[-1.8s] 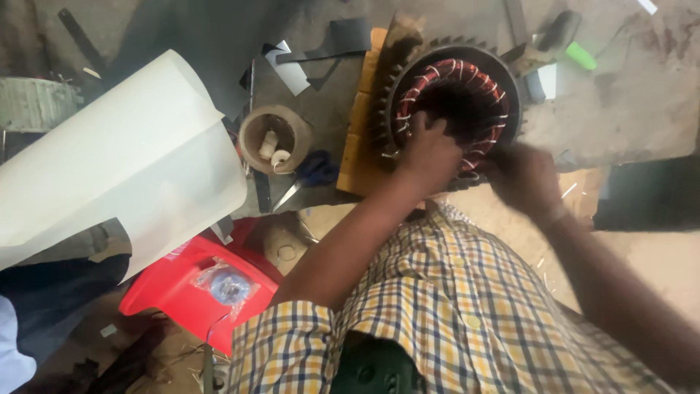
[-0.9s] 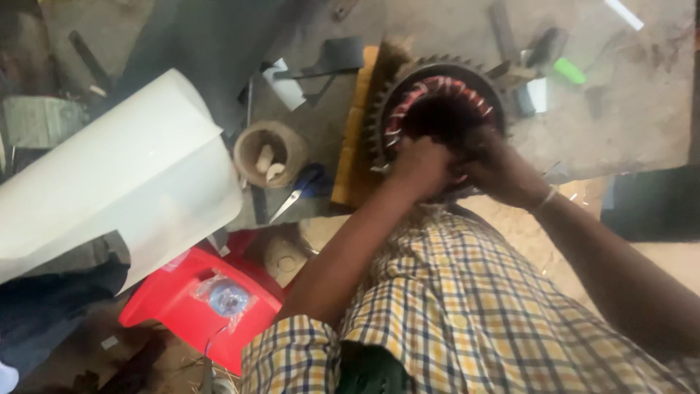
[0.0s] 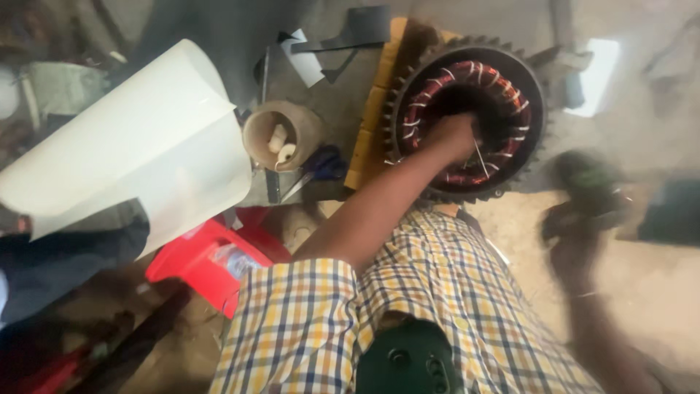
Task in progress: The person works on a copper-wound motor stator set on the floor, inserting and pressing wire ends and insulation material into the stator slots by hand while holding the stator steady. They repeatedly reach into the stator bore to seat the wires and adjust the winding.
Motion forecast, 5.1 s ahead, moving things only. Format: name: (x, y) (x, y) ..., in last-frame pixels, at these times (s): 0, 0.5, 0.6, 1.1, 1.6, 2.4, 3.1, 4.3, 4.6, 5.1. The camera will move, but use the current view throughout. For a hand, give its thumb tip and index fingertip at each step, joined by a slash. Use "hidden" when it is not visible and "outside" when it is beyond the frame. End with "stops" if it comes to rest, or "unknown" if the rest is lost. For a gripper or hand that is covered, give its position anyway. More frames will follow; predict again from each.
mallet with green handle: (583, 195) (534, 224) (504, 205) (566, 151) (600, 67) (507, 133) (534, 151) (549, 143) stops
white lacing string: (481, 161) (499, 153) (498, 146) (486, 167) (478, 189) (483, 180) (464, 179) (467, 171) (468, 168) (480, 169)
left hand: (479, 141)/(477, 126) (496, 132)/(482, 104) (496, 129)/(486, 106) (482, 190)/(482, 186) (483, 209)/(482, 210) (482, 191)/(481, 192) (472, 192)/(463, 195) (469, 182)/(470, 167) (461, 162)/(451, 161) (469, 161)/(463, 165)
right hand: (593, 202)/(570, 198) (515, 226)/(506, 219) (492, 215)/(489, 219) (563, 178)/(565, 170) (551, 117)/(550, 132) (522, 159)/(543, 142) (524, 174)/(519, 155) (475, 183)/(465, 174) (486, 192)/(472, 190) (481, 145)/(487, 120)

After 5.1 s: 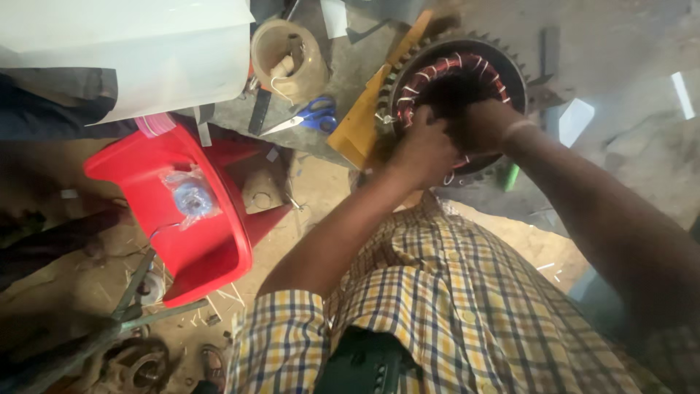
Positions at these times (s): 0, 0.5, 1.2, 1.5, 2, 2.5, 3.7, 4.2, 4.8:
mallet with green handle: (514, 170) (514, 170) (512, 163) (525, 207) (500, 216) (593, 164) (524, 119) (505, 134) (558, 114)
white lacing string: (451, 175) (450, 162) (449, 144) (461, 151) (478, 157) hidden (472, 170) (456, 166) (447, 160)
left hand: (445, 160)/(437, 164) (453, 152)/(445, 155) (433, 124)/(433, 126) (449, 125)/(447, 129) (462, 132)/(460, 137) (474, 178)/(467, 176) (473, 191)/(472, 187) (463, 199)/(467, 191) (433, 137)/(425, 135)
right hand: (458, 156)/(470, 138) (452, 138)/(446, 134) (493, 155)/(529, 146) (538, 218)/(499, 191) (484, 227)/(479, 225) (572, 187)/(568, 196) (525, 153)/(516, 137) (512, 154)/(519, 146) (530, 132)/(528, 107)

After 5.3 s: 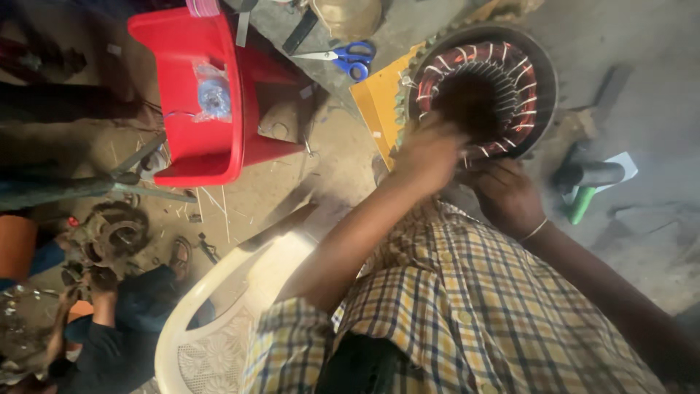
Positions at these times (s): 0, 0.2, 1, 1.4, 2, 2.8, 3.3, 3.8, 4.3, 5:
mallet with green handle: (588, 184) (588, 184) (588, 184) (588, 184) (588, 184) (588, 184) (588, 184) (588, 184) (588, 184) (607, 196)
white lacing string: (465, 161) (468, 162) (489, 155) (489, 146) (486, 148) (482, 150) (478, 151) (502, 160) (503, 138) (516, 138)
left hand: (461, 153)/(463, 139) (462, 158)/(456, 149) (476, 155)/(468, 148) (467, 160)/(467, 139) (470, 146)/(467, 139) (465, 155)/(466, 140) (472, 148)/(470, 141) (480, 146)/(471, 147) (491, 156)/(497, 135) (512, 106)/(515, 103)
right hand: (478, 186)/(463, 179) (474, 193)/(468, 176) (497, 144)/(498, 126) (494, 107)/(505, 85) (482, 142)/(489, 132) (494, 166)/(497, 143) (491, 176)/(485, 171) (499, 132)/(511, 129) (522, 141)/(518, 139) (587, 212)/(600, 203)

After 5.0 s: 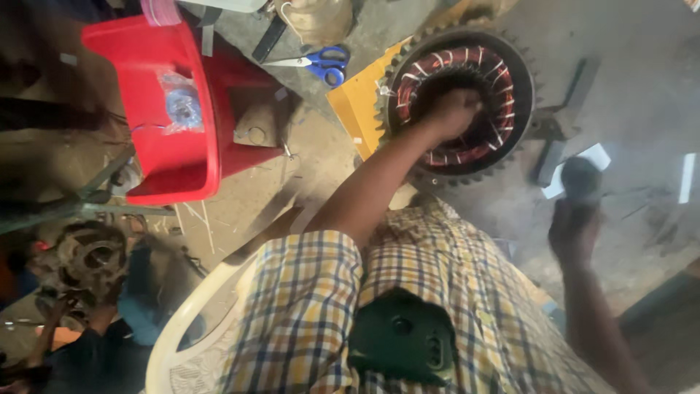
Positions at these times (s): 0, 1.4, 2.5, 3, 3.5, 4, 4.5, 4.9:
mallet with green handle: (580, 186) (645, 40) (491, 116) (520, 130) (553, 138) (587, 148) stops
white lacing string: (492, 134) (514, 180) (512, 162) (485, 148) (486, 146) (487, 143) (488, 140) (494, 148)
left hand: (486, 103)/(489, 100) (509, 216)/(512, 197) (514, 201)/(517, 187) (490, 194)/(499, 176) (506, 136)/(504, 122) (505, 153)/(513, 137) (466, 132)/(465, 124) (469, 121)/(464, 116)
right hand: (563, 201)/(574, 192) (543, 147)/(533, 142) (508, 139)/(514, 122) (531, 159)/(534, 151) (500, 119)/(498, 112) (501, 134)/(491, 127) (510, 153)/(503, 154) (517, 140)/(509, 133)

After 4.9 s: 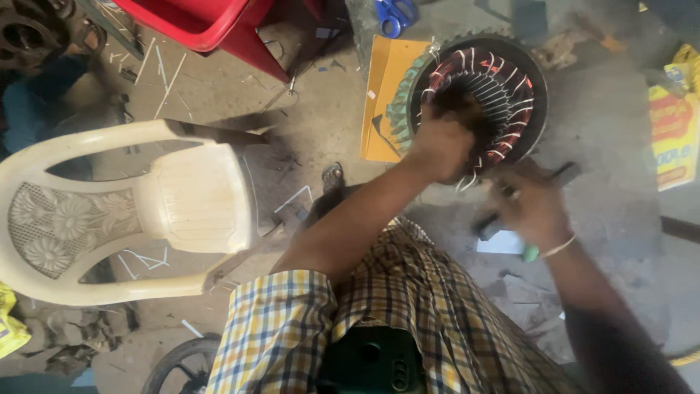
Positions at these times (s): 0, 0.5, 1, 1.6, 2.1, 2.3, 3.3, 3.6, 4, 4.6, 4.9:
mallet with green handle: (525, 239) (525, 239) (525, 239) (525, 239) (525, 239) (525, 239) (495, 261) (459, 253) (482, 202) (538, 194) (541, 163)
white lacing string: (467, 182) (473, 180) (484, 172) (495, 174) (475, 178) (474, 178) (489, 167) (481, 171) (479, 170) (483, 164) (473, 198)
left hand: (464, 149)/(463, 143) (468, 153)/(463, 153) (470, 154)/(465, 151) (470, 156)/(465, 145) (497, 123)/(504, 123) (457, 153)/(481, 150) (486, 157)/(491, 162) (477, 149)/(481, 152) (478, 154)/(480, 156) (492, 137)/(500, 131) (475, 254)/(481, 246)
right hand: (489, 184)/(488, 175) (480, 161)/(493, 154) (489, 141)/(490, 148) (497, 140)/(489, 149) (575, 210)/(570, 201) (564, 211)/(561, 205) (471, 263)/(466, 253) (451, 238)/(450, 239) (465, 208)/(461, 218) (517, 202)/(530, 214) (526, 202)/(535, 198)

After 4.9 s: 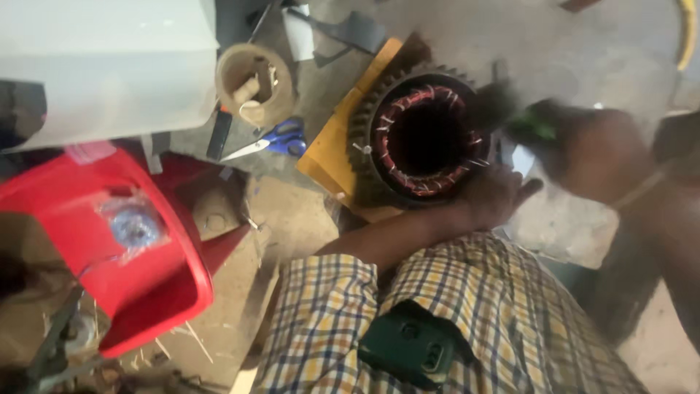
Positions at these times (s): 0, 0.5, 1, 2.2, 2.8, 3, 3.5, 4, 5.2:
mallet with green handle: (512, 118) (455, 145) (549, 122) (561, 137) (561, 137) (561, 137) (561, 137) (561, 137) (460, 218)
white lacing string: (477, 163) (470, 163) (464, 165) (419, 187) (408, 206) (403, 212) (423, 189) (435, 181) (433, 172)
left hand: (531, 195)/(524, 185) (524, 192)/(509, 180) (485, 201)/(486, 193) (408, 238)/(411, 238) (412, 190)/(405, 183) (410, 193)/(402, 180) (412, 181)/(399, 178) (417, 178)/(408, 179) (406, 171)/(424, 161)
right hand: (538, 151)/(537, 139) (480, 153)/(486, 142) (547, 140)/(569, 123) (409, 216)/(409, 195) (421, 222)/(416, 209) (420, 233)/(411, 219) (419, 170)/(427, 163) (433, 186)/(426, 162) (456, 246)/(461, 240)

